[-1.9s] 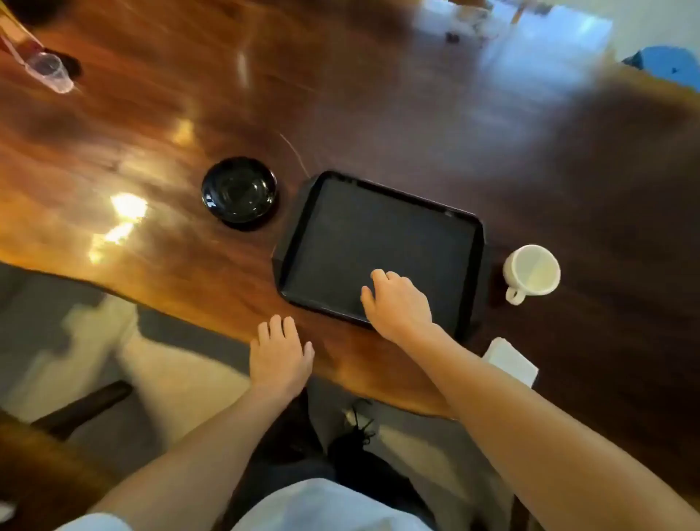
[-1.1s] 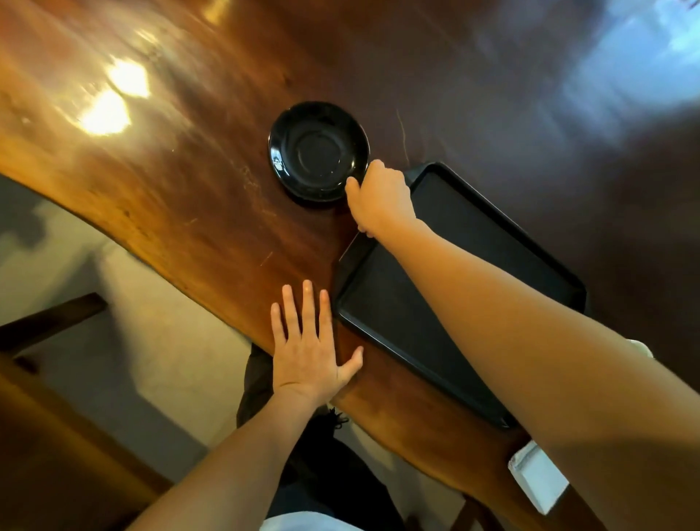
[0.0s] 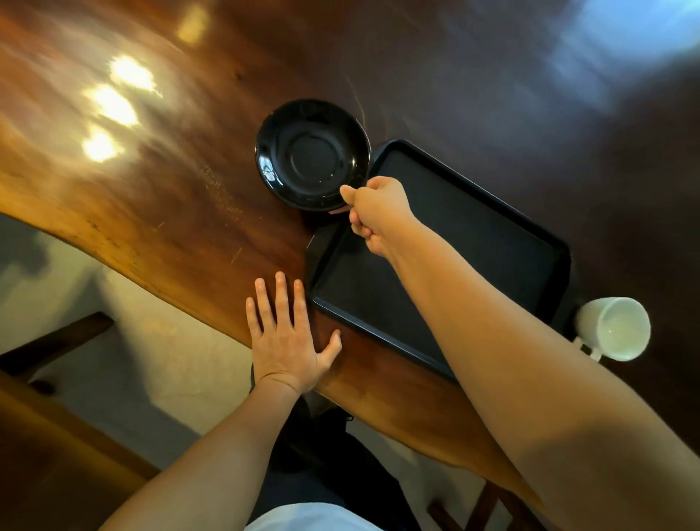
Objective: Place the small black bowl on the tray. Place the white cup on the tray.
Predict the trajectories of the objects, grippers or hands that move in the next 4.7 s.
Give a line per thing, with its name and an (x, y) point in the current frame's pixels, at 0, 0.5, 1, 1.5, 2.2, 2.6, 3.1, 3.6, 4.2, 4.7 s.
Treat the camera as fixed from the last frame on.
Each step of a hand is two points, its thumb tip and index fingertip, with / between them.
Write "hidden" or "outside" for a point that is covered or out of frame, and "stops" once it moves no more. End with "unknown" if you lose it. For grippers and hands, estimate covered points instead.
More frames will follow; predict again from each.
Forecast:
small black bowl: (313, 154) (401, 194) (415, 209) (413, 196) stops
white cup: (615, 327) (615, 327) (615, 327) (615, 327) (615, 327) (615, 327) (615, 327) (618, 324) (638, 311) (581, 270)
left hand: (337, 328)/(294, 283) (333, 326)/(289, 280) (332, 326)/(289, 280) (332, 327)/(289, 280) (364, 356)/(308, 306) (411, 388)/(357, 338) (423, 378)/(368, 343) stops
right hand: (347, 193)/(355, 196) (422, 235)/(423, 235) (428, 249)/(433, 249) (420, 238)/(430, 248) (457, 273)/(451, 274) (568, 338)/(556, 343) (624, 367)/(606, 377) (607, 348)/(581, 348) (620, 338)/(605, 341) (573, 300)/(559, 308)

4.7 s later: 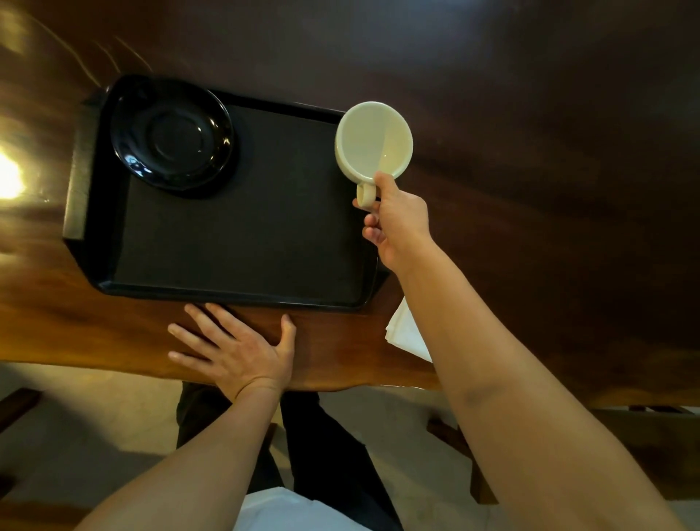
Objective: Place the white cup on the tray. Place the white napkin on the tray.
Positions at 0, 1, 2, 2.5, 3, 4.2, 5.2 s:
white cup: (373, 142) (342, 155) (341, 156) (341, 156) (341, 156) (341, 156) (357, 143)
folded white napkin: (410, 332) (410, 332) (425, 330) (421, 334) (379, 307) (257, 253) (259, 253)
right hand: (377, 179)/(369, 192) (346, 185)/(346, 200) (427, 324)/(443, 300) (418, 333)/(439, 306) (381, 294)/(376, 286) (275, 224)/(283, 204) (347, 193)/(346, 194)

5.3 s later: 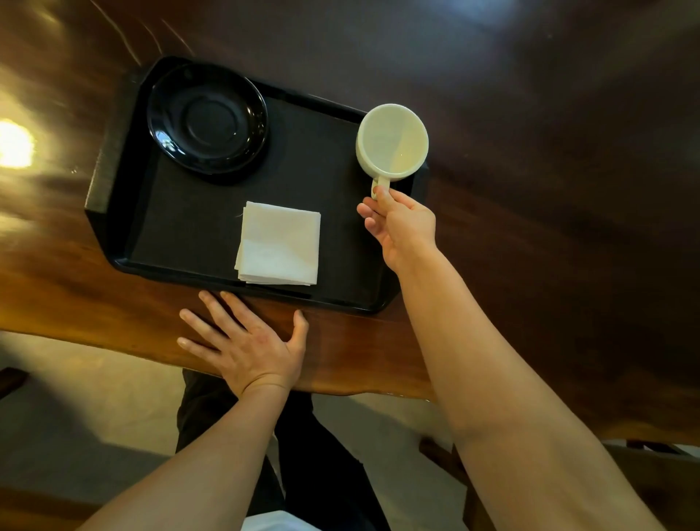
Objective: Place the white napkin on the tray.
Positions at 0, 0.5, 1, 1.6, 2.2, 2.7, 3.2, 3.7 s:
folded white napkin: (279, 244) (279, 244) (279, 244) (279, 244) (279, 244) (285, 233) (292, 231) (285, 222)
right hand: (377, 190)/(374, 193) (374, 194)/(390, 197) (249, 167)/(249, 169) (232, 158)/(236, 159) (304, 227)/(325, 200) (326, 226)/(323, 220) (333, 246)/(339, 237) (329, 234)/(334, 226)

